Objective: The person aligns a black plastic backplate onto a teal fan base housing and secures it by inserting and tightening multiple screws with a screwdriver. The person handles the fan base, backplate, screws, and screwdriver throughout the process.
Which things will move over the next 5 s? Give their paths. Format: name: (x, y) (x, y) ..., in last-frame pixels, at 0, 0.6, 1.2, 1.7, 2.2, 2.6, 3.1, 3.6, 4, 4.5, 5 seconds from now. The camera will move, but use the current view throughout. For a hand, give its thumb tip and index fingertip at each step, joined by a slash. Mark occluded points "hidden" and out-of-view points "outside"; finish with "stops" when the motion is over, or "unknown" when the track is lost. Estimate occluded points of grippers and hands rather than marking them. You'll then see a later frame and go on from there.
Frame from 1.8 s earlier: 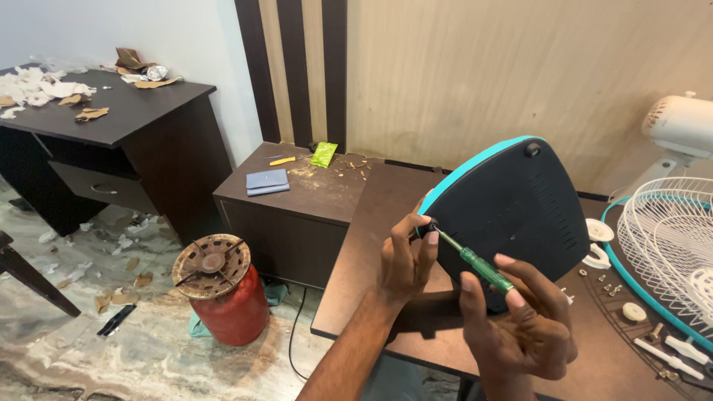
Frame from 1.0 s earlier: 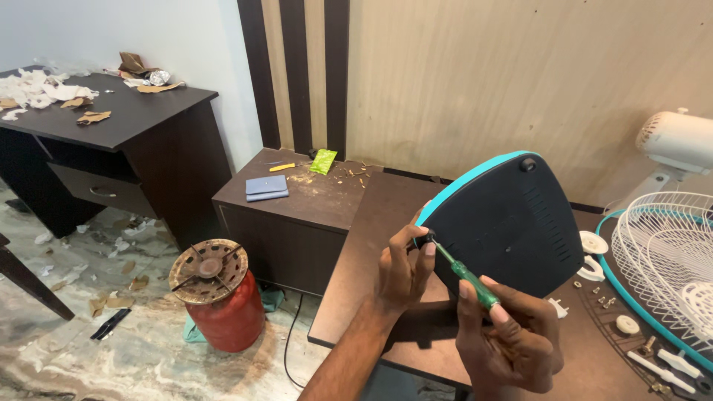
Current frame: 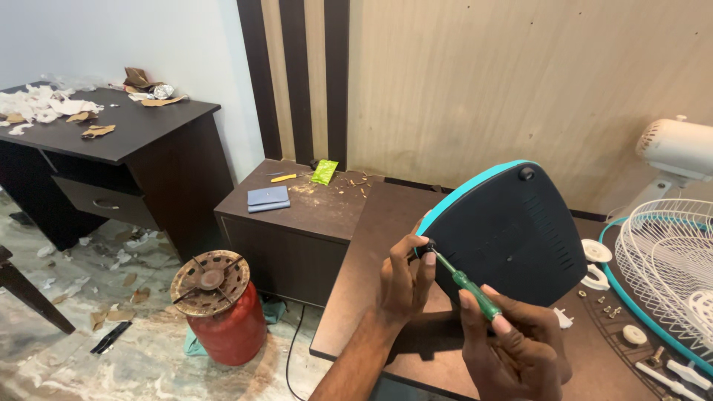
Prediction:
green screwdriver: (468, 286) (466, 287) (466, 282) (467, 275) (473, 280) (472, 270) (451, 264) (444, 261) (443, 260) (461, 271) (567, 273)
left hand: (430, 256)/(419, 239) (431, 255)/(421, 239) (432, 256)/(422, 240) (429, 253)/(417, 238) (430, 254)/(416, 231) (443, 259)/(424, 216) (451, 265)/(423, 220) (447, 265)/(419, 222) (449, 265)/(420, 220) (446, 260)/(419, 219) (438, 257)/(414, 217)
right hand: (467, 295)/(503, 312) (458, 302)/(496, 314) (463, 303)/(502, 312) (479, 287)/(490, 286) (471, 287)/(486, 284) (495, 311)/(463, 258) (479, 314)/(459, 267) (460, 297)/(457, 267) (456, 285)/(459, 278) (450, 263)/(450, 257) (541, 266)/(561, 258)

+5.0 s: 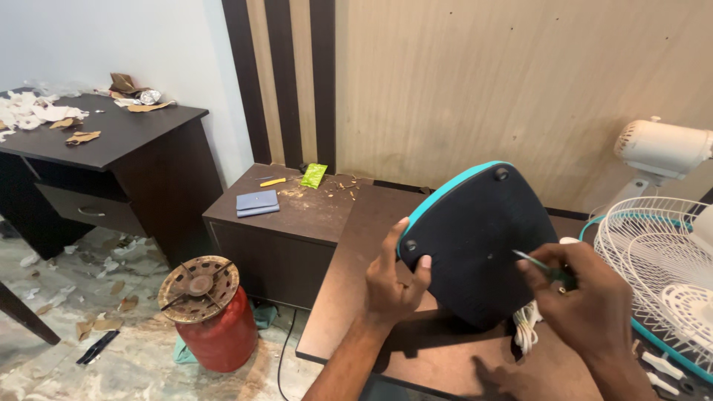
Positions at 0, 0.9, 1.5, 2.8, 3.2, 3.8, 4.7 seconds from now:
black and teal fan base: (479, 243) (468, 248) (468, 248) (438, 253) (421, 260) (426, 254) (426, 254)
green screwdriver: (548, 270) (561, 248) (558, 253) (562, 279) (564, 264) (570, 266) (591, 260)
small black rubber foot: (410, 245) (388, 251) (389, 252) hidden hidden (355, 285) (355, 285)
left hand: (425, 258)/(401, 219) (404, 258)/(383, 219) (405, 259)/(385, 220) (375, 245)/(354, 221) (368, 248)/(332, 228) (543, 288)/(546, 263) (541, 287)/(546, 261)
right hand: (524, 264)/(542, 255) (559, 257)/(559, 245) (543, 253)/(555, 244) (556, 256)/(549, 255) (541, 265)/(531, 262) (557, 260)/(538, 266) (561, 266)/(566, 258)

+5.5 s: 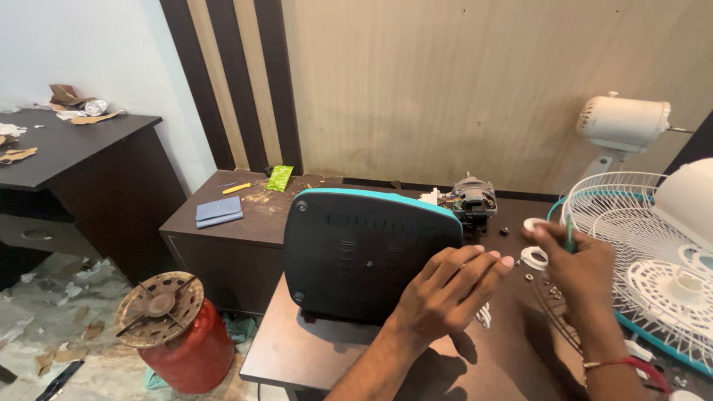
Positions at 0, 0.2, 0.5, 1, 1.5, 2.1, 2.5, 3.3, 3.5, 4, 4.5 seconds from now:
green screwdriver: (569, 237) (535, 252) (521, 259) (512, 259) (516, 255) (535, 230) (563, 230) (600, 235) (596, 236) (587, 234) (587, 235)
small metal screw: hidden hidden hidden hidden hidden hidden hidden (566, 230) (561, 232) (538, 231) (534, 229)
left hand: (490, 273)/(504, 258) (484, 267)/(500, 251) (485, 267)/(493, 250) (488, 267)/(494, 250) (467, 259)/(483, 241) (475, 258)/(481, 246) (530, 209)/(530, 189) (522, 227)/(528, 221) (522, 227)/(525, 218) (523, 229)/(528, 226) (524, 229)/(526, 225)
right hand: (539, 231)/(535, 226) (526, 259)/(531, 251) (513, 265)/(520, 257) (504, 261)/(520, 260) (507, 259)/(522, 253) (515, 232)/(510, 235) (542, 233)/(541, 217) (580, 235)/(595, 232) (575, 237)/(593, 231) (552, 235)/(572, 231) (547, 234)/(568, 231)

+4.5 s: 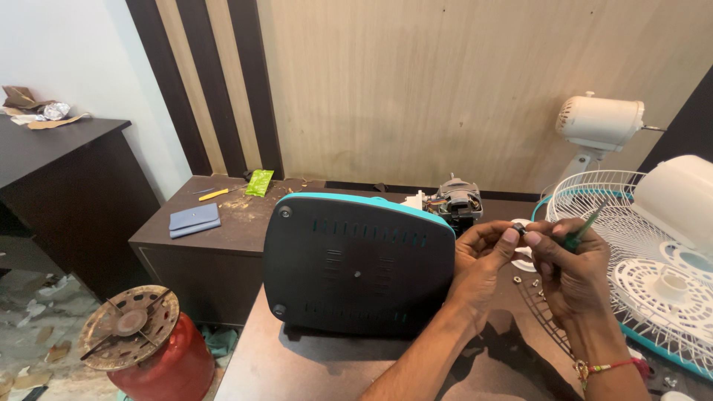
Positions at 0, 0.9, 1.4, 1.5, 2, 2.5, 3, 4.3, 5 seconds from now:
green screwdriver: (577, 236) (560, 234) (559, 241) (561, 241) (540, 255) (516, 257) (482, 261) (474, 256) (499, 253)
small black rubber foot: (518, 228) (517, 228) (541, 243) (545, 246) hidden hidden hidden hidden hidden
left hand: (514, 232)/(516, 227) (510, 232)/(514, 228) (542, 256)/(537, 240) (543, 254)/(540, 239) (488, 275)/(493, 265) (436, 253)/(443, 242) (428, 245)/(436, 234) (441, 242)/(431, 234) (445, 245)/(445, 232)
right hand: (537, 236)/(558, 232) (529, 234)/(545, 222) (547, 250)/(544, 241) (554, 252)/(544, 240) (549, 242)/(531, 240) (511, 251)/(503, 246) (464, 262)/(469, 216) (461, 263)/(473, 205) (491, 242)/(506, 216)

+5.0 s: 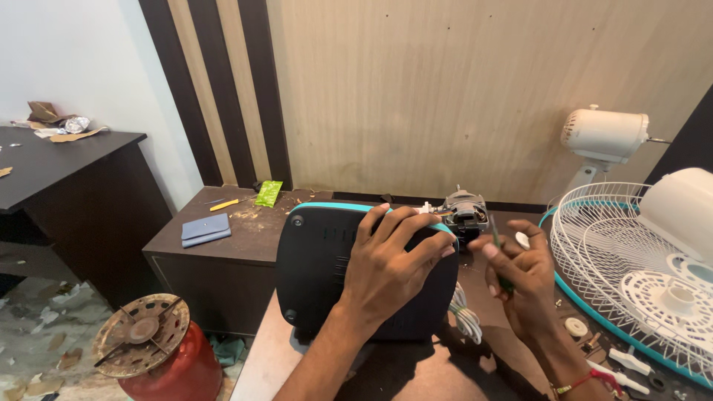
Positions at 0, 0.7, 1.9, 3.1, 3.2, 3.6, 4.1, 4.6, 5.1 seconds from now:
green screwdriver: (501, 262) (538, 276) (489, 302) (482, 290) (479, 291) (478, 288) (483, 286) (472, 288) (482, 282)
left hand: (449, 254)/(448, 241) (449, 253)/(445, 238) (447, 252)/(444, 235) (450, 253)/(442, 234) (450, 251)/(441, 233) stops
right hand: (493, 251)/(508, 226) (513, 260)/(511, 243) (453, 291)/(463, 272) (451, 273)/(502, 284) (450, 279)/(495, 287) (453, 291)/(488, 282) (459, 282)/(505, 288) (453, 290)/(485, 302) (481, 284)/(525, 287)

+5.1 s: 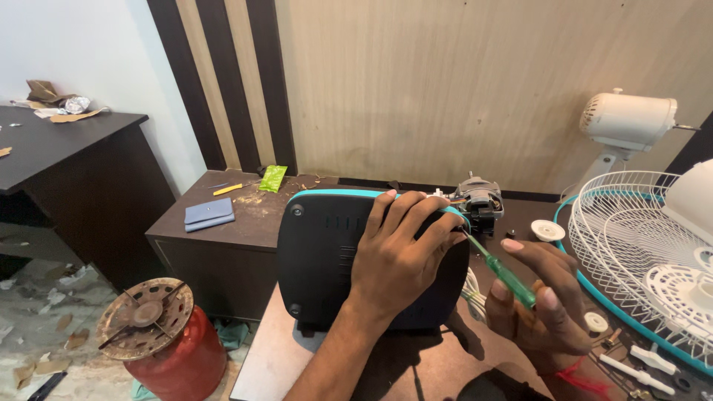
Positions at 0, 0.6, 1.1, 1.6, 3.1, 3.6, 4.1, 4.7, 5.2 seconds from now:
green screwdriver: (504, 274) (495, 276) (485, 278) (497, 268) (490, 275) (491, 274) (496, 272) (487, 274) (490, 274)
right hand: (501, 276)/(555, 281) (478, 280)/(528, 292) (462, 276)/(505, 300) (477, 269)/(514, 282) (468, 269)/(502, 299) (472, 267)/(510, 296) (476, 263)/(525, 286) (474, 287)/(491, 270) (480, 283)/(500, 261)

